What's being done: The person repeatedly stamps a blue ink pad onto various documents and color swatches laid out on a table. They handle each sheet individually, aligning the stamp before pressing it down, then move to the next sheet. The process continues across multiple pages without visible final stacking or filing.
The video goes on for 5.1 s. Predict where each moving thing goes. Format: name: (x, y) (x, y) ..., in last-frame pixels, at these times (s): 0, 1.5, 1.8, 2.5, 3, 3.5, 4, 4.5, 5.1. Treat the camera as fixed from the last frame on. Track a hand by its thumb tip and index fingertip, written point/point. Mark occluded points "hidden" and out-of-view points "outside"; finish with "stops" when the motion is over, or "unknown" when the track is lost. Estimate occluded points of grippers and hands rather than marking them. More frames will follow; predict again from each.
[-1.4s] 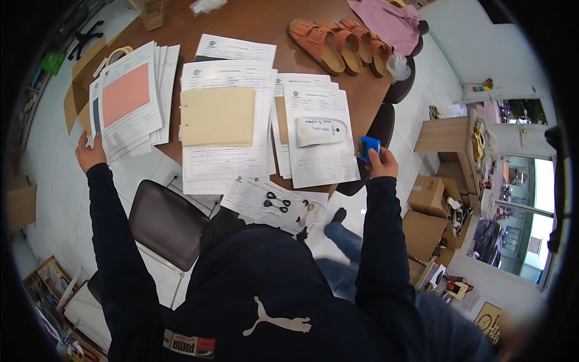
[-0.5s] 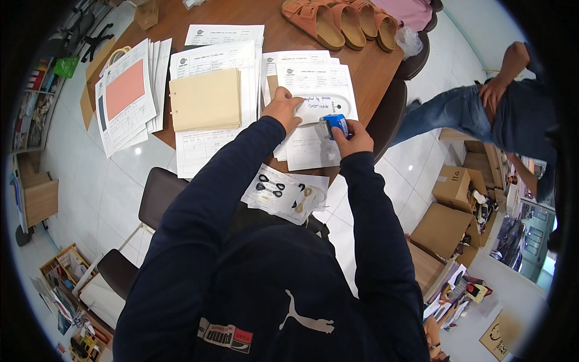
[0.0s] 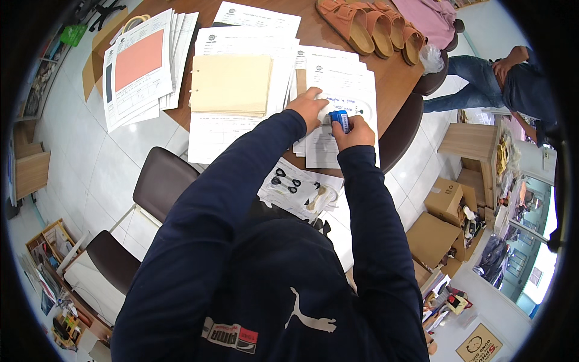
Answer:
blue self-inking stamp: (339, 121) (346, 119) (337, 126) (333, 121) (330, 124) (366, 133) (365, 144) (337, 131) (366, 131)
left hand: (317, 122)/(326, 102) (315, 120)/(327, 102) (314, 112)/(325, 100) (316, 112)/(325, 94) (314, 107)/(326, 96) (313, 104)/(324, 93) (301, 129)/(299, 124) (306, 137)/(298, 130) (318, 134)/(314, 131)
right hand: (336, 123)/(348, 125) (345, 125)/(355, 119) (335, 129)/(347, 129) (328, 125)/(344, 128) (326, 129)/(339, 134) (362, 135)/(370, 143) (365, 149)/(372, 150) (342, 140)/(345, 124) (374, 131)/(372, 134)

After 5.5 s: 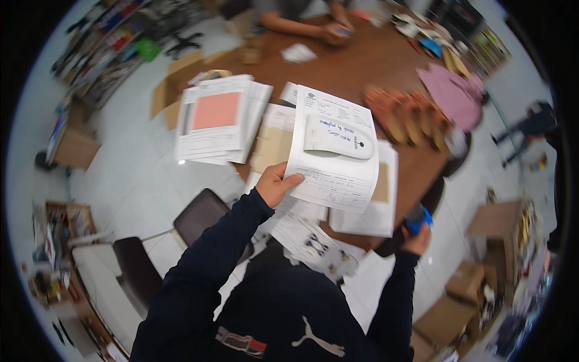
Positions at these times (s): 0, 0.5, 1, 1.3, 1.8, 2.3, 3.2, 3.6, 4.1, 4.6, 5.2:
blue self-inking stamp: (418, 220) (393, 213) (381, 206) (400, 205) (390, 201) (385, 200) (381, 207) (386, 213) (412, 220) (407, 220) (398, 220)
form with white insole sample: (335, 147) (220, 114) (217, 115) (217, 115) (217, 115) (217, 115) (217, 115) (217, 115) (217, 115) (217, 115) hidden
form with tan swatch: (380, 185) (380, 185) (380, 185) (380, 185) (380, 185) (380, 185) (368, 186) (368, 188) (386, 184) (254, 115) (216, 107)
left hand: (299, 176)/(304, 169) (194, 137)/(188, 131) (333, 225)/(340, 211) (345, 226)/(356, 206) (351, 231)/(361, 209) (352, 233)/(362, 210) (341, 219)/(334, 204) (336, 209)/(330, 198) (344, 196)/(344, 190) (234, 152)/(240, 146) (185, 127)/(178, 124)
right hand: (427, 225)/(423, 222) (399, 215)/(398, 213) (381, 209)/(390, 206) (399, 206)/(407, 204) (388, 203)/(396, 203) (382, 204)/(391, 206) (383, 206)/(388, 212) (388, 211)/(390, 217) (402, 228)/(413, 221) (415, 221)/(410, 222) (396, 221)/(405, 222)

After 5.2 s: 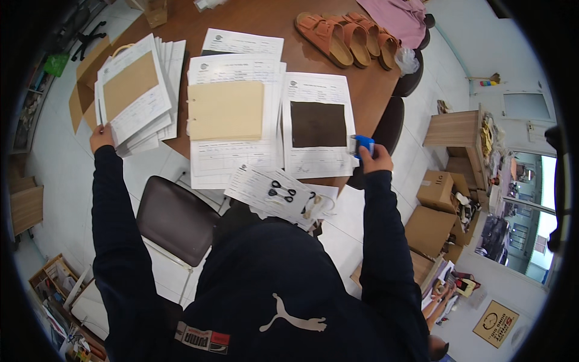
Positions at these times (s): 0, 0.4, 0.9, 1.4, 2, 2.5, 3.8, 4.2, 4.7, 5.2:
blue self-inking stamp: (363, 147) (348, 144) (367, 144) (395, 147) (353, 143) (351, 140) (367, 147) (375, 147) (363, 148) (349, 138)
form with dark brown swatch: (318, 125) (318, 125) (318, 125) (344, 122) (117, 64) (165, 77) (149, 88) (155, 85) (155, 85) hidden
form with gold swatch: hidden hidden hidden (322, 123) (322, 123) (322, 123) (322, 123) (322, 123) (321, 125) (167, 65)
left hand: (107, 124)/(99, 124) (194, 120)/(189, 106) (320, 175)/(321, 155) (331, 152)/(334, 145) (79, 122)/(74, 114) (139, 130)/(142, 120) (122, 143)/(123, 132) (241, 171)/(243, 154) (304, 147)/(290, 143) (132, 97)/(120, 90)
right hand: (362, 148)/(370, 148) (346, 147)/(355, 147) (362, 140)/(365, 148) (402, 147)/(386, 140) (350, 145)/(360, 142) (348, 141)/(358, 140) (366, 146)/(373, 145) (381, 144)/(374, 146) (368, 146)/(362, 149) (346, 138)/(354, 137)

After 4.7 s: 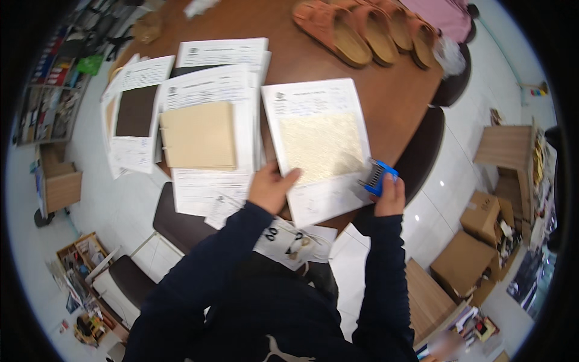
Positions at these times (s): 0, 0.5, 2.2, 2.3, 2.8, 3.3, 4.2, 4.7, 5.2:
blue self-inking stamp: (379, 178) (359, 165) (345, 167) (345, 167) (345, 167) (345, 167) (420, 191) (396, 204) (394, 209)
form with gold swatch: (321, 148) (136, 97) (150, 112) (131, 111) stops
form with cream swatch booklet: (199, 137) (199, 137) (199, 137) (199, 137) (220, 140) (186, 97) (328, 143) stops
left hand: (297, 176)/(285, 167) (112, 130)/(105, 123) (122, 118)/(111, 112) (123, 145)/(123, 140) (194, 160)/(189, 149) (152, 116)/(150, 105) (299, 140)/(291, 118) (325, 158)/(328, 147) (307, 129)/(305, 125)
right hand: (389, 175)/(383, 177) (360, 163)/(373, 160) (182, 147)/(183, 126) (265, 147)/(277, 138) (277, 152)/(285, 145) (290, 107)/(298, 96) (420, 195)/(423, 188) (396, 207)/(400, 198) (394, 213)/(397, 204)

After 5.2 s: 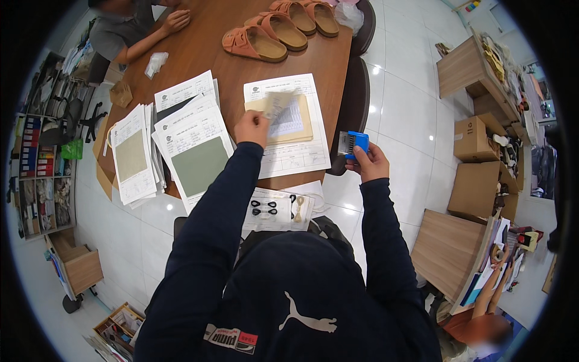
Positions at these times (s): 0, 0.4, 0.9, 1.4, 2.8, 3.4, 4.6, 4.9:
blue self-inking stamp: (355, 145) (348, 138) (340, 123) (334, 125) (322, 116) (329, 115) (312, 110) (310, 109)
left hand: (264, 120)/(261, 119) (257, 125)/(255, 125) (248, 126)/(249, 128) (283, 136)/(283, 133) (295, 150)/(300, 136) (291, 150)/(296, 134) (295, 153)/(301, 134) unknown
right hand: (357, 147)/(360, 143) (351, 139)/(356, 134) (342, 125)/(348, 120) (337, 128)/(346, 119) (325, 121)/(333, 110) (335, 120)/(339, 108) (312, 111)/(323, 99) (310, 113)/(321, 100)

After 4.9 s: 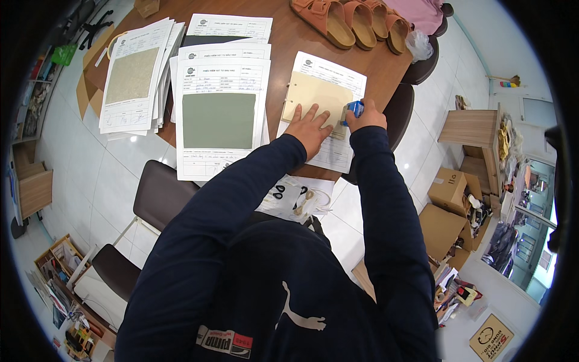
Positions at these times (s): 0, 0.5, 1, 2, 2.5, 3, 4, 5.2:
blue self-inking stamp: (354, 110) (364, 113) (365, 118) (356, 132) (364, 149) (362, 166) (349, 142) (354, 143)
right hand: (350, 113)/(364, 105) (363, 114)/(378, 108) (363, 120)/(376, 117) (356, 137)/(366, 128) (364, 154)/(375, 149) (361, 172)/(372, 166) (355, 149)/(356, 137) (358, 151)/(361, 138)

